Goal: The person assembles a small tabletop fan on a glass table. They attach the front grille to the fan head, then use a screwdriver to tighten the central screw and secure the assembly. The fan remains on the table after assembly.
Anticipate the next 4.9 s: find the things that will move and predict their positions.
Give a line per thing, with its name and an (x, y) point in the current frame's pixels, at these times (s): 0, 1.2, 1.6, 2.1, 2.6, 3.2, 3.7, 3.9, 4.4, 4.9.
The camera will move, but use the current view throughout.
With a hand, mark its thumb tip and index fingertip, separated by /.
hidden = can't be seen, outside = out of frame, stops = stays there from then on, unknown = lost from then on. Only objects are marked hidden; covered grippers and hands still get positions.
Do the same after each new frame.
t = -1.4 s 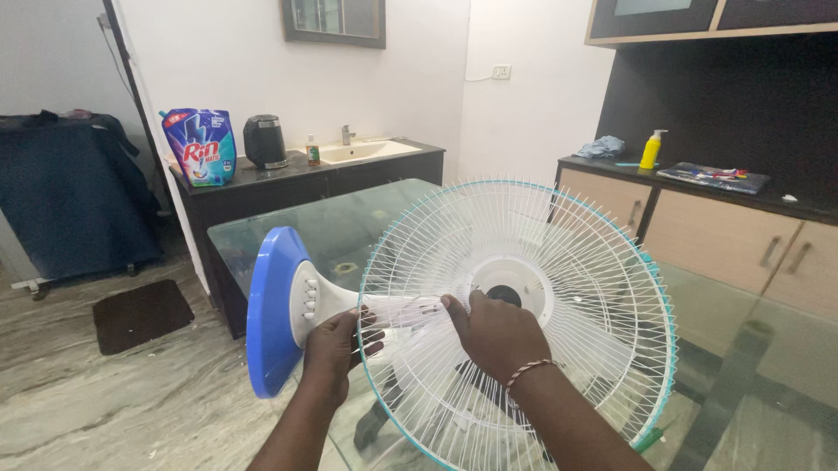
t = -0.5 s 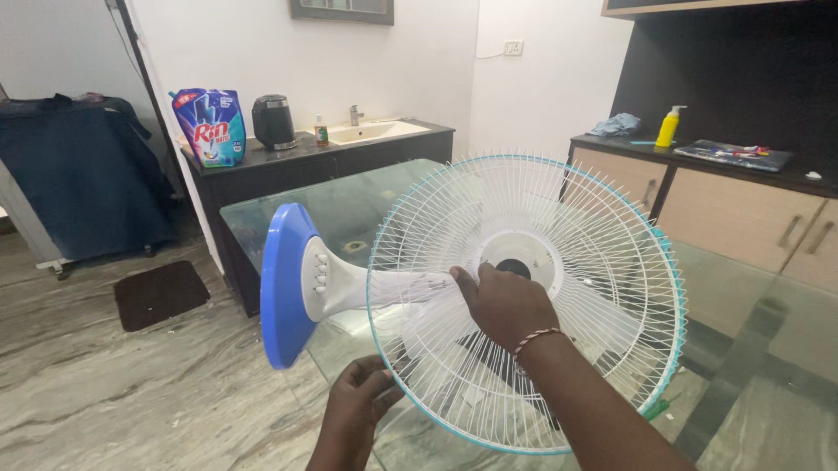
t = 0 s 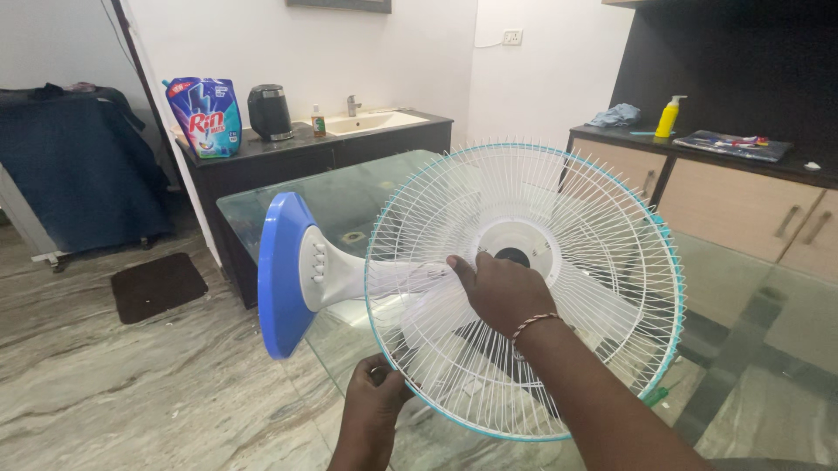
white and blue table fan: (490, 270) (502, 266) (505, 266) (500, 269) (502, 274) (480, 250) (452, 226) (451, 222) (464, 218) (462, 207)
left hand: (403, 368)/(397, 358) (413, 371)/(415, 358) (416, 366)/(407, 346) (419, 359)/(409, 342) (412, 350)/(410, 343) (381, 279)/(383, 282) (370, 261)/(375, 270) (373, 265)/(369, 276) (326, 292)/(307, 246) (414, 262)/(410, 224)
right hand: (455, 259)/(485, 283) (474, 252)/(502, 271) (487, 244)/(509, 270) (528, 251)/(532, 249) (649, 367)/(638, 370) (595, 321)/(553, 325) (550, 248)/(553, 263) (547, 244)/(553, 260) (565, 256)/(564, 273) (536, 246)/(530, 267)

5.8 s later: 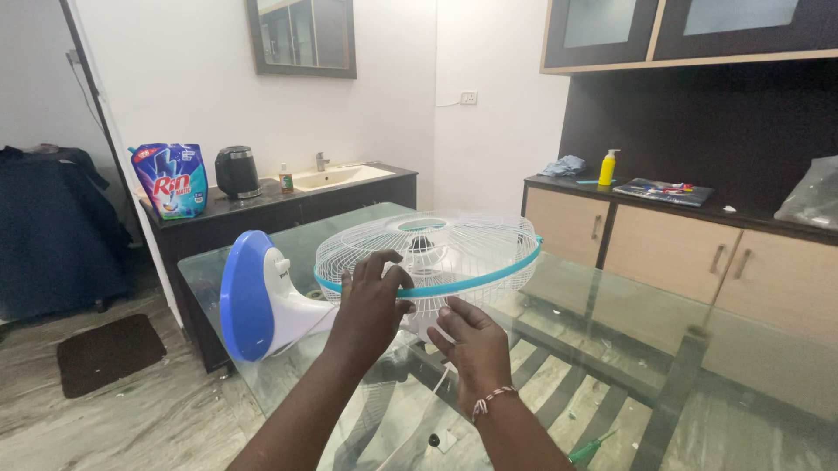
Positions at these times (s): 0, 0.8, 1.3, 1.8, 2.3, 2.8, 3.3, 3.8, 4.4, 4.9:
white and blue table fan: (403, 263) (405, 263) (401, 269) (383, 274) (380, 277) (382, 278) (389, 273) (389, 269) (398, 267) (397, 272)
left hand: (413, 311)/(407, 287) (372, 325)/(351, 294) (347, 331)/(319, 284) (351, 334)/(341, 306) (343, 327)/(334, 314) (354, 345)/(336, 311) (400, 340)/(391, 302) (373, 342)/(360, 308) (367, 343)/(351, 308) (360, 350)/(340, 324)
right hand: (445, 311)/(447, 302) (401, 351)/(401, 325) (452, 327)/(465, 256) (445, 318)/(460, 294) (450, 321)/(454, 303) (451, 311)/(457, 296) (441, 313)/(443, 297) (503, 303)/(504, 269) (498, 286)/(501, 273) (522, 244)/(531, 252)

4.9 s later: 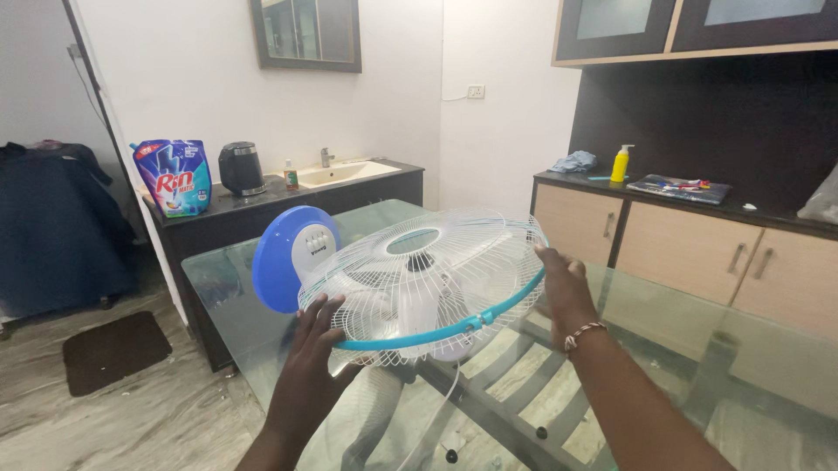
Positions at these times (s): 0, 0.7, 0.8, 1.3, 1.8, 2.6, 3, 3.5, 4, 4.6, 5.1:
left hand: (366, 364)/(345, 337) (363, 366)/(342, 343) (363, 366)/(343, 342) (368, 370)/(320, 330) (299, 350)/(304, 347) (303, 329)/(313, 335) (303, 331)/(311, 338) (304, 332)/(311, 339) (300, 330)/(310, 339) (297, 327)/(311, 337) (295, 323)/(303, 333)
right hand: (542, 250)/(551, 258) (550, 255)/(533, 259) (550, 256)/(533, 257) (559, 258)/(544, 261) (548, 254)/(539, 263) (548, 254)/(538, 257) (551, 257)/(541, 262) (551, 257)/(541, 262) (550, 258)/(542, 264) (546, 263)/(540, 267) (550, 267)/(540, 278)

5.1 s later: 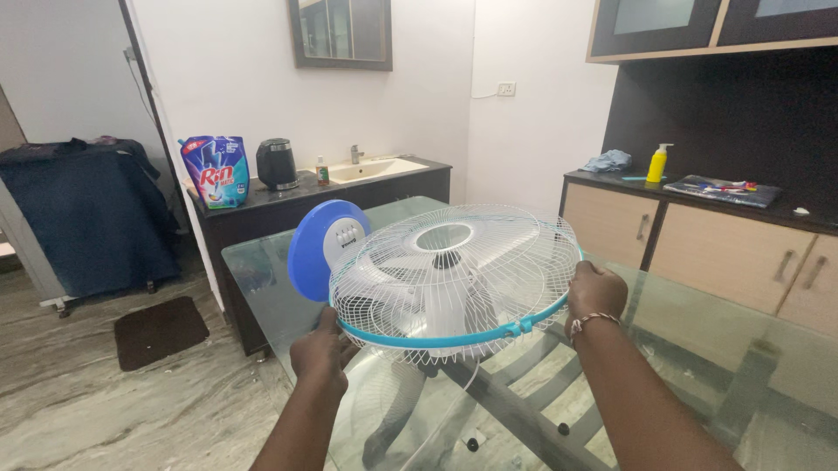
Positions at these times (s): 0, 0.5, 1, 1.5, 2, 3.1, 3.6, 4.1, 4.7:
left hand: (332, 308)/(338, 318) (340, 321)/(346, 334) (340, 312)/(341, 331) (339, 321)/(349, 325) (336, 313)/(345, 315) (332, 303)/(337, 307) (332, 306)/(345, 310) (347, 318)/(361, 325) (346, 318)/(363, 340)
right hand: (581, 264)/(570, 275) (580, 254)/(568, 272) (588, 258)/(573, 267) (591, 259)/(575, 270) (593, 264)/(577, 269) (594, 271)/(581, 274) (597, 262)/(590, 269) (430, 272)/(445, 244) (418, 270)/(450, 263)

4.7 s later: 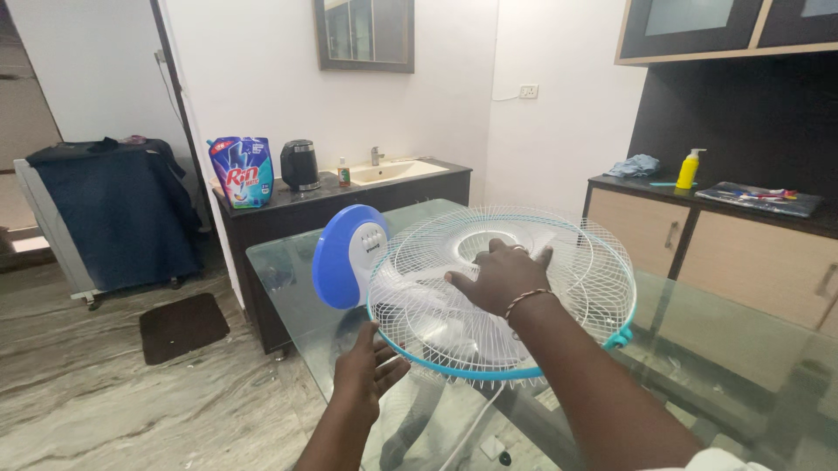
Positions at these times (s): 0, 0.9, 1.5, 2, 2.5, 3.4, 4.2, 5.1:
left hand: (375, 321)/(390, 343) (387, 311)/(390, 340) (369, 301)/(391, 309) (369, 297)/(384, 303) (373, 298)/(388, 300) (398, 277)/(385, 292) (391, 271)/(388, 286) (408, 281)/(391, 281)
right hand: (450, 275)/(481, 268) (464, 258)/(478, 269) (467, 256)/(485, 263) (467, 259)/(487, 265) (468, 260)/(485, 267) (490, 262)/(472, 254) (487, 253)/(492, 242) (580, 248)/(637, 263)

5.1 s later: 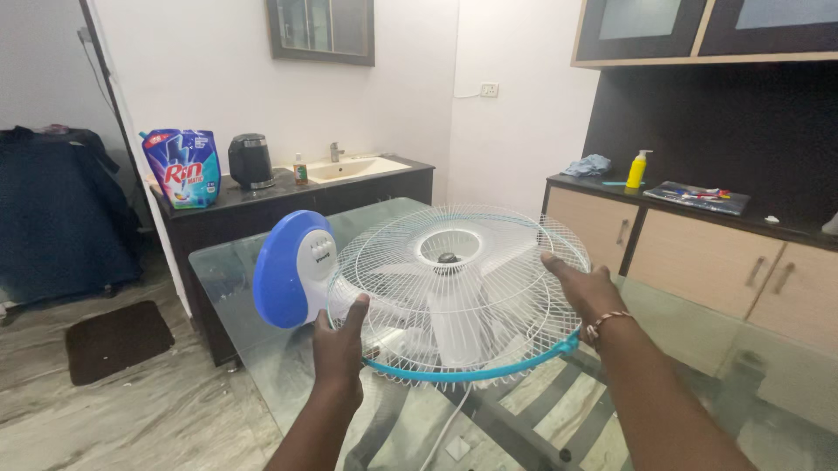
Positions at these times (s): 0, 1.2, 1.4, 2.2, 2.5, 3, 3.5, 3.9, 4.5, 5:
white and blue table fan: (435, 281) (426, 288) (427, 282) (419, 283) (414, 287) (408, 284) (407, 281) (407, 276) (411, 270) (407, 276)
left hand: (364, 298)/(347, 297) (340, 318)/(320, 319) (324, 306)/(312, 311) (313, 299)/(309, 300) (332, 306)/(296, 310) (289, 297)/(283, 307) (445, 363)/(399, 288) (414, 358)/(379, 279) (339, 333)/(290, 283) (444, 352)/(425, 283)
right hand: (542, 258)/(596, 271) (499, 295)/(551, 303) (498, 288)/(550, 301) (516, 275)/(530, 289) (514, 276)/(535, 287) (473, 289)/(496, 304) (483, 284)/(494, 302) (460, 291)/(524, 260) (447, 327)/(459, 285) (443, 338)/(435, 311)

